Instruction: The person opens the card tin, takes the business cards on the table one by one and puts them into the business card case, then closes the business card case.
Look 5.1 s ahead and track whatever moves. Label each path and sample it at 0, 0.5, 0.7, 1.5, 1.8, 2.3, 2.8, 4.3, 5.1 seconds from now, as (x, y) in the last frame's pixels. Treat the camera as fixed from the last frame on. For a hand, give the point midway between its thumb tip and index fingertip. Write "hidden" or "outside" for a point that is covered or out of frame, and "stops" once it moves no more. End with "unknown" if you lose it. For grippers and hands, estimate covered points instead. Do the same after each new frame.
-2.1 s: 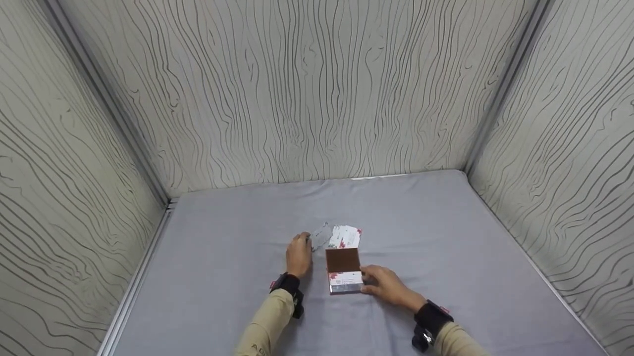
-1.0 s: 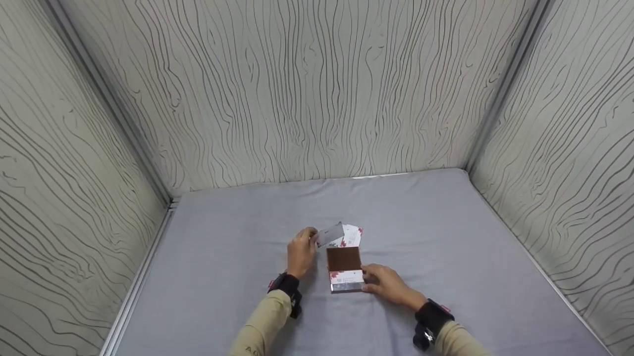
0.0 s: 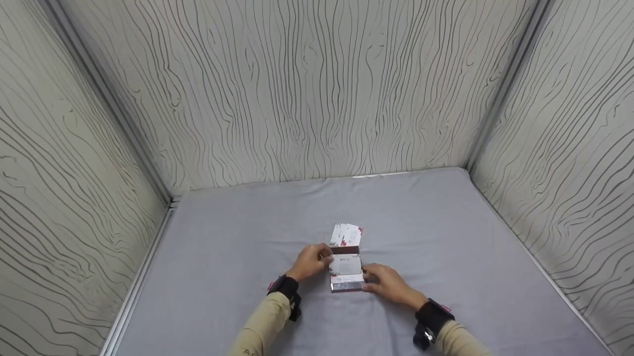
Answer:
white business card with green leaves: (345, 264) (345, 268) (345, 269) (347, 273) stops
left hand: (339, 266) (339, 270) (340, 271) (342, 275) (342, 277) (343, 280) (343, 282) (343, 289) (343, 289)
right hand: (368, 286) (369, 285) (369, 285) (368, 287) (368, 286) (369, 284) (370, 284) (369, 283) (366, 244)

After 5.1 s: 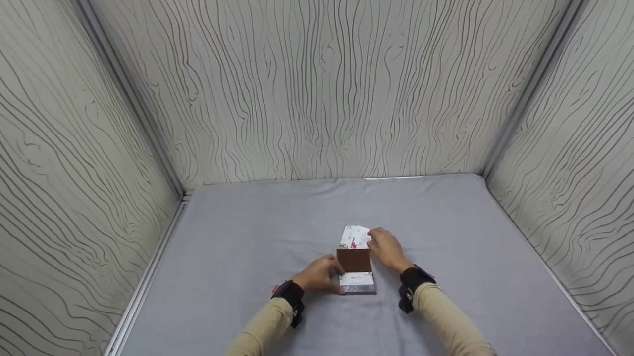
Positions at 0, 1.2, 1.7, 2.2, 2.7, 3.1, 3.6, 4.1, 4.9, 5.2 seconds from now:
white business card with red flowers: (359, 237) (360, 237) (362, 237) (374, 235) (381, 235) (385, 236) (370, 250) (359, 263) (356, 268) (355, 270)
right hand: (376, 248) (373, 245) (375, 246) (386, 240) (397, 238) (401, 237) (386, 249) (376, 264) (370, 271) (369, 274)

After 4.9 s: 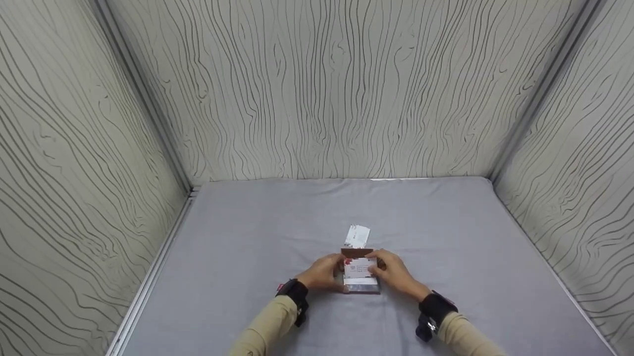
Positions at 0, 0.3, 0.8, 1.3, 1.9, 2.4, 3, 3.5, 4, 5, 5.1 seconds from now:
white business card with green leaves: (357, 236) (357, 236) (357, 236) (357, 236) (357, 236) (357, 236) (357, 236) (358, 237) (365, 237) (379, 234) (381, 234)
right hand: (375, 271) (374, 274) (375, 285) (375, 286) (379, 282) (373, 258) (369, 242) (369, 243) (375, 243) (392, 235) (394, 234)

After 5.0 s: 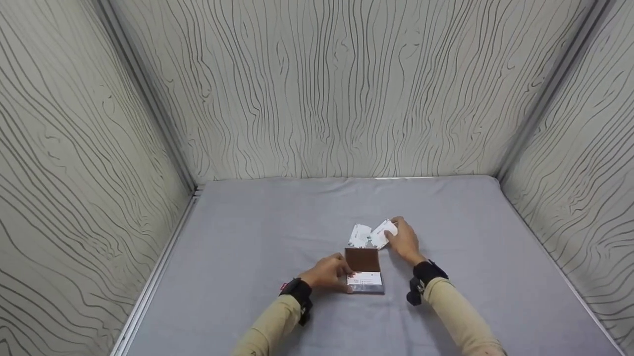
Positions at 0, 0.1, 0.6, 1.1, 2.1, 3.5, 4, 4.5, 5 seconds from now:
white business card with green leaves: (383, 234) (385, 233) (386, 232) (375, 247) (366, 264) (363, 275) stops
right hand: (396, 235) (398, 234) (395, 230) (389, 248) (380, 269) (378, 280) (378, 285) (380, 284) (375, 272)

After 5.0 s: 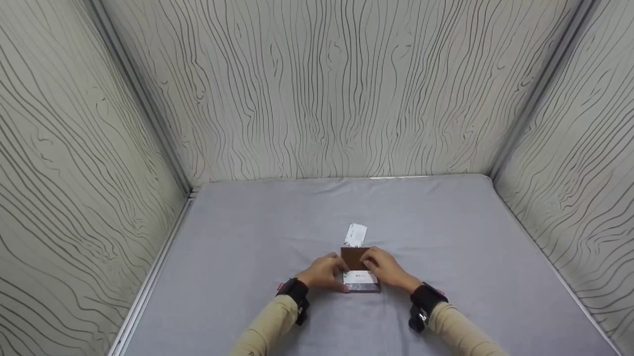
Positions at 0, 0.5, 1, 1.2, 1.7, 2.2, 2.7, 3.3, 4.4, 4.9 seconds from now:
white business card with green leaves: (355, 235) (355, 235) (355, 235) (355, 235) (356, 235) (356, 235) (362, 233) (369, 230) (372, 240) (364, 255)
right hand: (370, 270) (364, 260) (365, 251) (366, 247) (365, 242) (366, 243) (371, 239) (381, 233) (385, 239) (378, 255)

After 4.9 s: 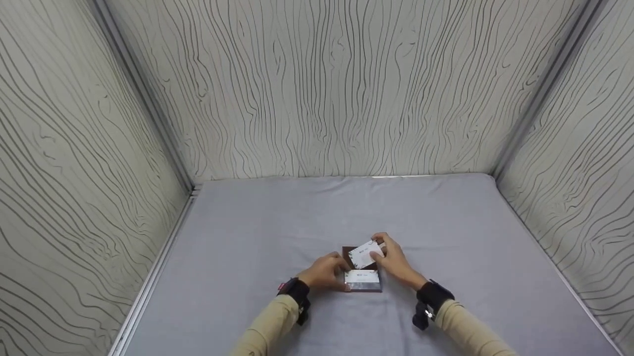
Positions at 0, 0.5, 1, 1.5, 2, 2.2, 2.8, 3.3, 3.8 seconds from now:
white business card with green leaves: (366, 254) (366, 255) (363, 262) (361, 266) (361, 275) stops
right hand: (380, 255) (378, 256) (376, 265) (373, 270) (375, 280) (375, 283) (376, 279) (374, 262) (372, 260)

